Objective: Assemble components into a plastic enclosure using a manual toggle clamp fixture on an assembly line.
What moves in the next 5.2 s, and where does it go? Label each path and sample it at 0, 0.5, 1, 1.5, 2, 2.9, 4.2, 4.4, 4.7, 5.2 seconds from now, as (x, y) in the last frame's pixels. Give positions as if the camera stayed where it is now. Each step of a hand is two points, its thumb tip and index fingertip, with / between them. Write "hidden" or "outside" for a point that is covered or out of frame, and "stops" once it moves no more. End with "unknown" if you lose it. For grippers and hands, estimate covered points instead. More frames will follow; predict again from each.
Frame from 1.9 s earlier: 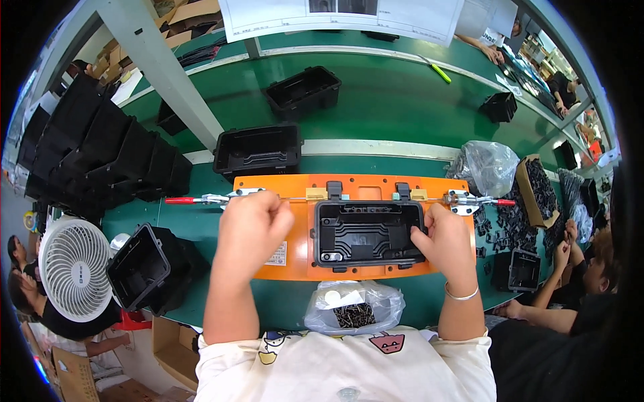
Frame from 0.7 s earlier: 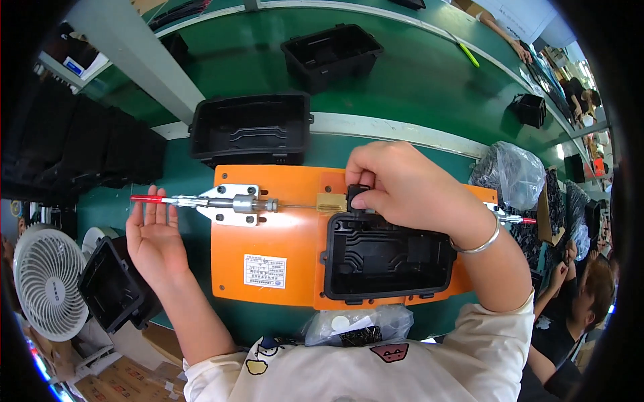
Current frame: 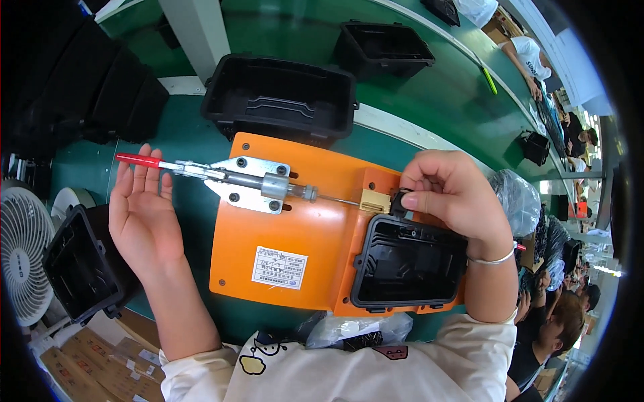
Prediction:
left hand: (119, 170)/(128, 153) (117, 167)/(125, 150) (350, 274)/(317, 263) (340, 247)/(318, 245) (338, 247)/(311, 252) (334, 241)/(308, 251) (455, 354)/(489, 304) (455, 350)/(486, 305) (461, 356)/(493, 318) (445, 269)/(468, 249)
right hand: (400, 200)/(407, 197) (384, 193)/(394, 188) (433, 267)/(459, 256) (439, 248)/(451, 245) (439, 205)/(450, 201) (437, 199)/(446, 198) (428, 328)/(437, 325) (432, 329)/(439, 320) (428, 328)/(437, 316) (515, 282)/(518, 280)

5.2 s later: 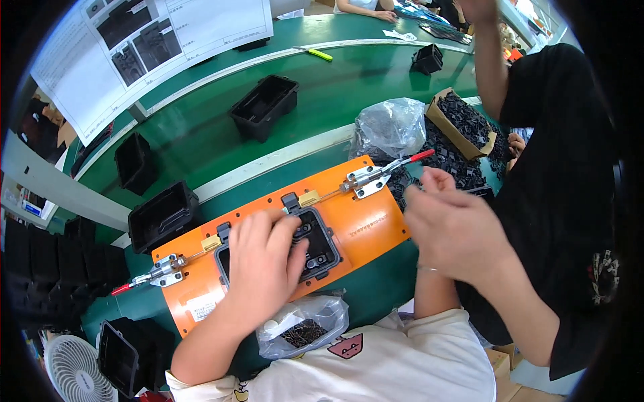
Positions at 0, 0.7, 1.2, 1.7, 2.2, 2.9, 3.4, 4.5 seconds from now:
red-handled toggle clamp lever: (422, 155) (356, 174) (418, 160) stops
left hand: (305, 248)/(300, 223) (297, 218)/(280, 203) (237, 288)/(215, 282) (251, 287)/(229, 296) (243, 278)/(228, 290) (244, 281)/(225, 293) (211, 301)/(209, 313) (309, 286)/(293, 279)
right hand: (425, 194)/(422, 190) (327, 272)/(326, 262) (329, 284)/(339, 266) (359, 205)/(361, 218) (354, 220)/(353, 224) (382, 219)/(371, 221) (367, 202)/(364, 202) (186, 129)/(202, 127)

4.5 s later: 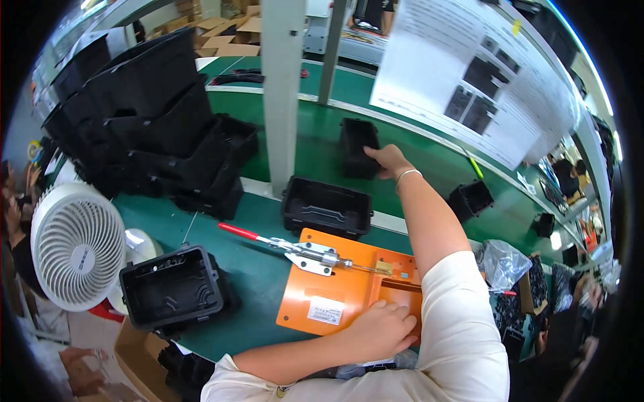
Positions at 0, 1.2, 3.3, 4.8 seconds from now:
black plastic enclosure: (359, 148) outside hidden hidden
black plastic enclosure: (470, 200) hidden (463, 194) (289, 350)
left hand: (413, 339)/(404, 328) (364, 280)/(332, 198) (159, 351)/(157, 353) (230, 320)/(289, 295)
right hand: (368, 149)/(378, 157) (512, 191)/(491, 150) (462, 196)/(468, 198) (369, 401)/(382, 395)

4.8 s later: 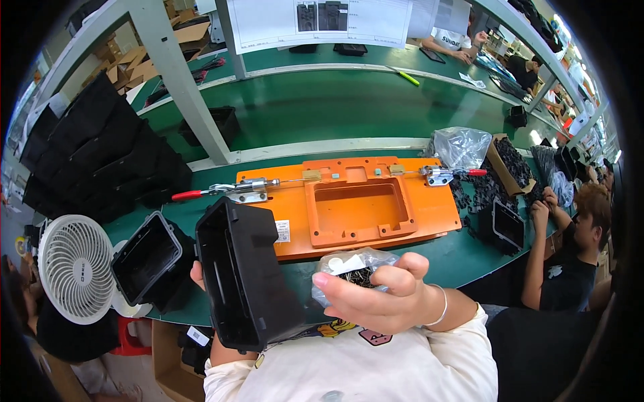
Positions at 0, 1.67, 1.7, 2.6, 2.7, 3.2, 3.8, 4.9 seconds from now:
black plastic enclosure: (247, 274) (408, 275) (407, 268) (366, 184) (368, 185) (372, 187) (365, 203) (365, 203)
left hand: (192, 262)/(236, 228) (353, 314)/(354, 284) (355, 318)/(355, 282) (359, 230)/(366, 213) (359, 233)/(367, 217) (363, 231)/(369, 220) (356, 252)/(352, 231) (265, 364)/(276, 376)
right hand: (333, 305)/(339, 291) (401, 238)/(388, 218) (399, 230)/(390, 207) (393, 221)/(395, 205) (397, 223)/(396, 208) (397, 224)/(397, 212) (355, 201)/(346, 185) (327, 168)/(330, 166)

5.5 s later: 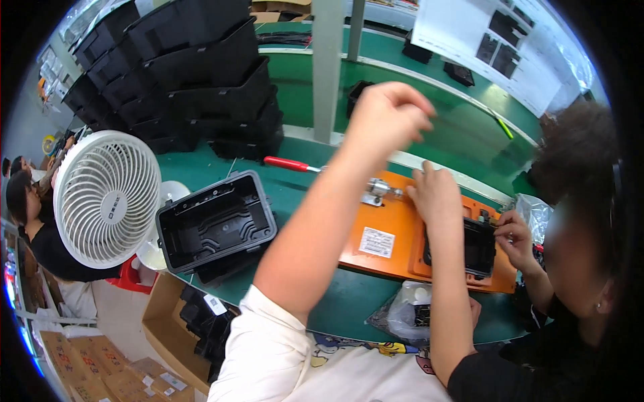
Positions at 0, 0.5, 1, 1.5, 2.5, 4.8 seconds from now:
black plastic enclosure: (359, 100) (368, 112) (406, 130) (185, 363) hidden hidden
left hand: (418, 121)/(427, 118) (388, 143)/(382, 120) (423, 167)/(382, 160) (168, 373)/(169, 372) (169, 329)/(163, 331) (291, 292)/(290, 283)
right hand: (414, 193)/(417, 189) (396, 193)/(396, 187) (409, 181)/(403, 171) (404, 186)/(403, 180) (408, 195)/(401, 182) (397, 132)/(405, 152)

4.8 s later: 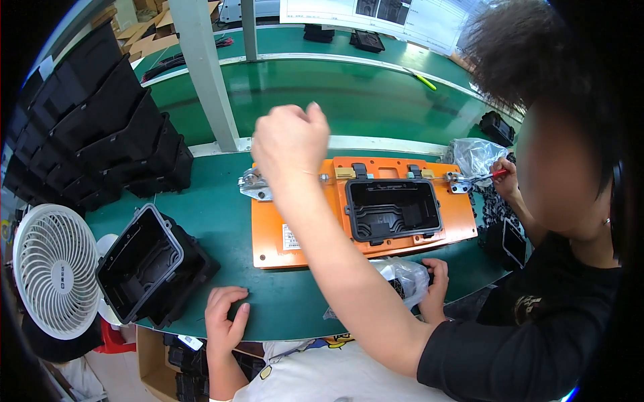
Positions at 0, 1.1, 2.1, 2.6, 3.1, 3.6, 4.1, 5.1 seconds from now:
left hand: (247, 305)/(243, 297) (249, 305)/(245, 296) (291, 299)/(294, 287) (302, 285)/(305, 279) (296, 295)/(304, 285) (295, 297)/(302, 287) (313, 298)/(310, 271) (308, 299)/(311, 281)
right hand: (305, 115)/(315, 133) (184, 171)/(181, 175) (183, 173)/(182, 176) (191, 171)/(192, 169) (193, 115)/(202, 115) (182, 119)/(188, 115) (179, 130)/(182, 125) (171, 124)/(179, 121)

